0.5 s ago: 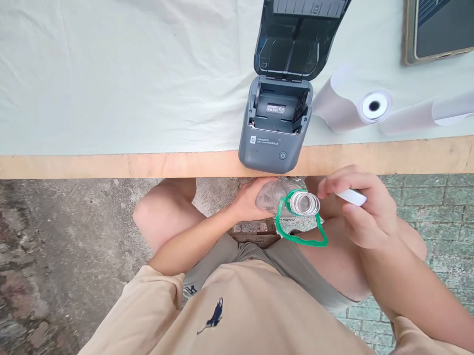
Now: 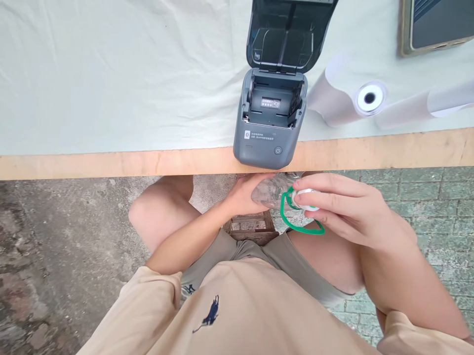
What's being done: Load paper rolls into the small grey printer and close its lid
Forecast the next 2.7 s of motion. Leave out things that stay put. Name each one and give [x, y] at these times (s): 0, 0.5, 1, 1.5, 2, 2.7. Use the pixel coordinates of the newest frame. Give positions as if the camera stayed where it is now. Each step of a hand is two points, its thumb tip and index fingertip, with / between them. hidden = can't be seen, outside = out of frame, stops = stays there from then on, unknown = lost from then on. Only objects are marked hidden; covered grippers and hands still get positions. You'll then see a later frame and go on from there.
white and green bottle cap: [305, 199] [306, 190] [302, 187] [302, 193] [302, 202] [295, 206]
left hand: [275, 206]/[274, 176] [263, 198]/[270, 173] [264, 197]/[272, 168] [264, 197]/[275, 170] [268, 204]/[278, 180] [283, 204]/[280, 179]
right hand: [311, 209]/[297, 205] [293, 187]/[311, 192] [297, 192]/[319, 195] [290, 192]/[315, 196] [283, 201]/[312, 202] [285, 195]/[290, 191]

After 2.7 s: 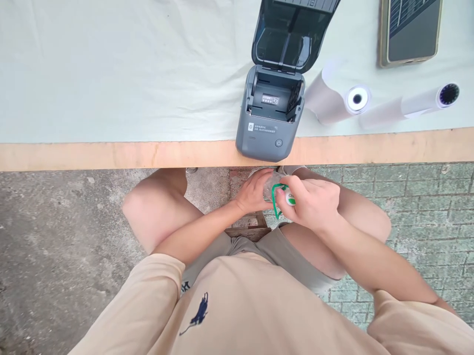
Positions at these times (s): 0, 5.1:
right hand: [281, 188]/[286, 185] [297, 242]/[280, 162]

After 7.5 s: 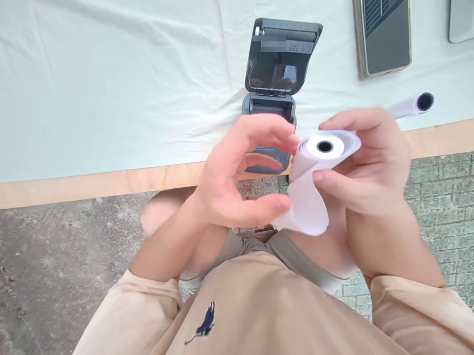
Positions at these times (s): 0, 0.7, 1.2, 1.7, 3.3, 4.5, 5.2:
thick white paper roll: [317, 163] [276, 109] [279, 108] [270, 151] [271, 149] [280, 164] [275, 124]
right hand: [308, 187]/[329, 130] [275, 123]/[275, 102] [275, 122]/[279, 100] [270, 170]/[278, 135] [343, 190]/[344, 161] [279, 189]/[286, 165] [279, 126]/[279, 113]

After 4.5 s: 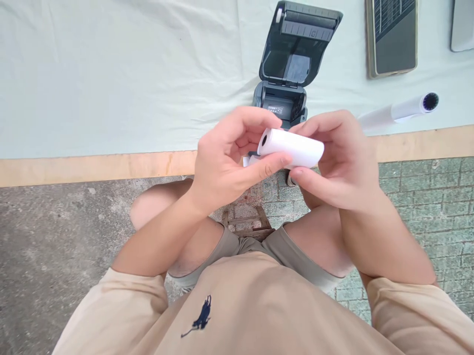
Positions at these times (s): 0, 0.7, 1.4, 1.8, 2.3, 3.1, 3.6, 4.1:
small grey printer with hinged lid: [279, 108] [279, 108] [279, 108] [279, 108] [288, 116] [275, 123] [293, 111] [280, 110]
thick white paper roll: [291, 148] [285, 112] [284, 111] [283, 116] [293, 115] [275, 163] [281, 153] [271, 151]
left hand: [295, 166]/[279, 131] [272, 166]/[265, 128] [267, 121]/[244, 150] [239, 96]/[237, 128] [248, 109]/[253, 86] [275, 127]/[250, 76] [242, 87]/[285, 101] [237, 83]/[266, 99]
right hand: [289, 173]/[299, 147] [289, 115]/[290, 101] [294, 120]/[293, 101] [309, 106]/[313, 88] [351, 99]/[304, 78] [282, 132]/[283, 98] [308, 117]/[307, 80] [303, 119]/[293, 86]

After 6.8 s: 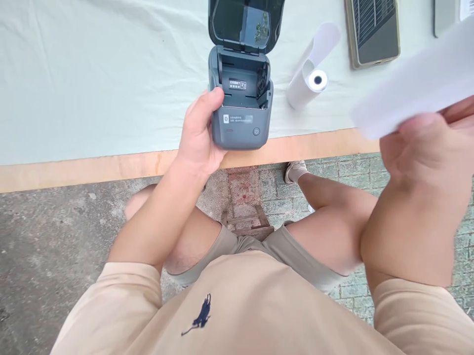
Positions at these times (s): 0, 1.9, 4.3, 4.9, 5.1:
small grey printer with hinged lid: [240, 97] [268, 110] [229, 96] [246, 99] [244, 100]
thin white paper roll with black core: [418, 84] [260, 151] [383, 75] [374, 84] [374, 84]
left hand: [224, 83]/[236, 95] [256, 109]/[254, 96] [205, 80]/[231, 84] [220, 85]/[245, 90] [219, 86]/[242, 94]
right hand: [390, 123]/[433, 75] [279, 124]/[288, 72] [357, 99]/[365, 83] [294, 111]/[313, 64] [299, 104]/[302, 73]

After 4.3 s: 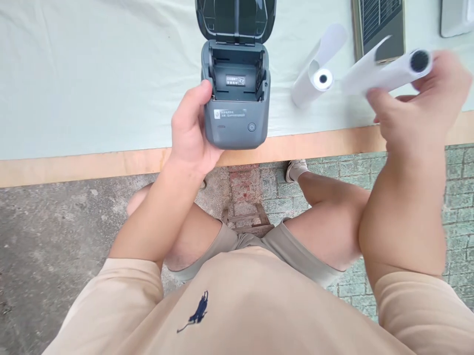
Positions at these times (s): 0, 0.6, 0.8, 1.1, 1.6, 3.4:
small grey printer with hinged lid: [236, 93] [252, 95] [250, 97] [239, 95] [237, 89] [276, 118]
thick white paper roll: [312, 84] [312, 84] [311, 80] [314, 76] [325, 84] [278, 121]
thin white paper roll with black core: [389, 74] [381, 82] [381, 82] [381, 82] [381, 82] hidden
left hand: [212, 76]/[238, 80] [227, 81]/[252, 87] [226, 82]/[248, 90] [214, 80]/[239, 90] [215, 73]/[242, 73] [270, 133]/[269, 114]
right hand: [362, 98]/[371, 82] [299, 109]/[320, 61] [304, 102]/[308, 70] [306, 101]/[328, 53] [330, 94]/[310, 63] [346, 94]/[364, 27]

